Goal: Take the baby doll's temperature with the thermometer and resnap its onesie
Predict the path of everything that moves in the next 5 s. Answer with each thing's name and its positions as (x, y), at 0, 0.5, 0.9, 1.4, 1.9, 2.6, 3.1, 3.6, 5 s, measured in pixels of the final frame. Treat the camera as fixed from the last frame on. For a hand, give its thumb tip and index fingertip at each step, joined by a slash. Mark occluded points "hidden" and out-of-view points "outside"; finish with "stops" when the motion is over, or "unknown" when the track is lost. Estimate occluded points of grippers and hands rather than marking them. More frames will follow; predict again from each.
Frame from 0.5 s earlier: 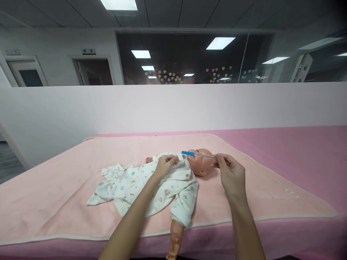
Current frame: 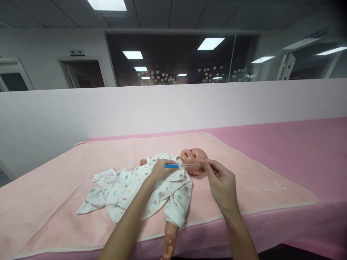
glass thermometer with blue tip: (184, 165) (219, 191) stops
left hand: (178, 167)/(178, 168) (174, 160)/(175, 160) (171, 159)/(172, 156) (176, 163)/(177, 162) (176, 167)/(177, 162) (175, 164)/(177, 163) (174, 163)/(175, 165) (175, 166)/(175, 159) (168, 175)/(169, 173)
right hand: (206, 164)/(201, 164) (225, 186)/(223, 182) (177, 168)/(172, 168) (178, 167)/(172, 165) (178, 165)/(173, 162) (179, 167)/(177, 166) (179, 166)/(175, 166) (176, 166)/(173, 162) (172, 170)/(168, 170)

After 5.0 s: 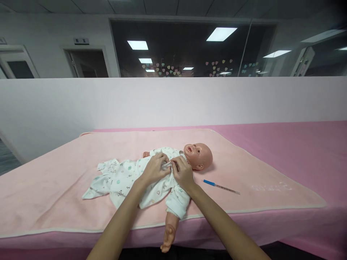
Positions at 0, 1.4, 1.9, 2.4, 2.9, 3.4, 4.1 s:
left hand: (170, 167)/(171, 165) (158, 170)/(156, 171) (158, 175)/(159, 170) (156, 172)/(157, 170) (157, 174)/(156, 171) (156, 174)/(156, 172) (148, 171)/(145, 176)
right hand: (174, 163)/(170, 163) (171, 164)/(169, 165) (159, 169)/(158, 170) (160, 168)/(159, 169) (161, 168)/(159, 170) (160, 168)/(159, 170) (163, 164)/(162, 167)

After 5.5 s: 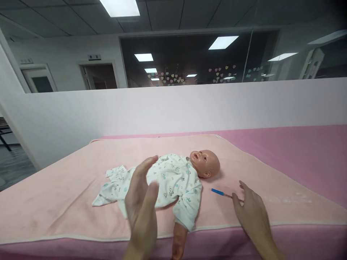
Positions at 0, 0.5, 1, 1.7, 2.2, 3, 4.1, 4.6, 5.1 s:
glass thermometer with blue tip: (229, 196) (231, 196) (216, 164) (181, 149) (209, 176) (229, 193) stops
right hand: (233, 192)/(235, 183) (243, 200)/(241, 202) (223, 150)/(233, 164) (193, 139)/(204, 152) (223, 162)/(230, 178) (184, 166)/(176, 159) (193, 163)/(187, 158) (179, 172)/(173, 165) (179, 168)/(174, 166)

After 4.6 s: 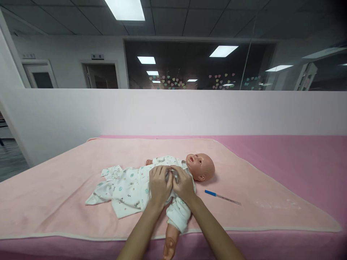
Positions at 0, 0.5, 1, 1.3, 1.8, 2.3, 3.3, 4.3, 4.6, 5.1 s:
glass thermometer with blue tip: (222, 198) (222, 198) (222, 198) (222, 198) (222, 198) (222, 197) (175, 158) hidden hidden hidden
left hand: (170, 173)/(172, 171) (171, 171)/(173, 172) (156, 181)/(158, 180) (159, 182)/(161, 181) (157, 181)/(159, 180) (166, 167)/(169, 164) (163, 150)/(167, 149) (169, 153)/(168, 154) (170, 159)/(165, 163) (166, 158)/(160, 165)
right hand: (175, 175)/(170, 168) (175, 171)/(171, 169) (176, 174)/(171, 169) (163, 184)/(158, 180) (166, 178)/(162, 178) (234, 200)/(231, 197) (180, 156)/(177, 160) (197, 155)/(194, 155) (206, 153)/(201, 155) (209, 155)/(201, 160)

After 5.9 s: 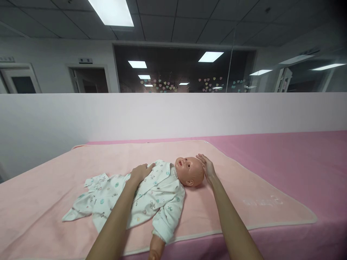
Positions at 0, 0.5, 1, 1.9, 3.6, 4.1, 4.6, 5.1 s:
glass thermometer with blue tip: hidden hidden hidden hidden hidden hidden (184, 187) (213, 203)
left hand: (154, 164)/(149, 170) (154, 164)/(149, 171) (154, 164)/(149, 170) (154, 164)/(149, 171) (155, 158)/(157, 166) (153, 157)/(155, 165) (169, 176)/(171, 175) (167, 169)/(169, 168)
right hand: (201, 155)/(197, 156) (199, 156)/(194, 159) (196, 158)/(193, 161) (204, 156)/(199, 156) (165, 168)/(162, 171) (172, 164)/(168, 166) (202, 190)/(202, 188) (192, 194)/(188, 181)

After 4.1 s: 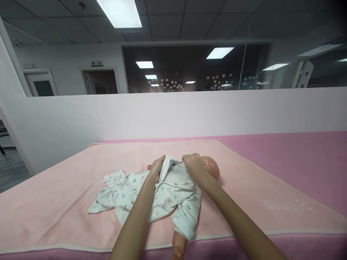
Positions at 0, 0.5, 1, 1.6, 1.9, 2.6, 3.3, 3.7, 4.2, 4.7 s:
glass thermometer with blue tip: hidden (203, 185) (233, 202) stops
left hand: (168, 154)/(169, 163) (185, 174)/(186, 173) (183, 167)/(184, 166) (183, 167)/(185, 166) (184, 169)/(186, 166) (185, 172)/(187, 167) (180, 168)/(183, 163) (181, 168)/(181, 164) stops
right hand: (188, 162)/(184, 164) (223, 189)/(221, 186) (210, 192)/(205, 179) (188, 171)/(186, 165) (188, 171)/(183, 168) (186, 170)/(184, 167) (186, 170)/(186, 164) (186, 170)/(186, 165) (187, 170)/(185, 170) (185, 174)/(183, 171)

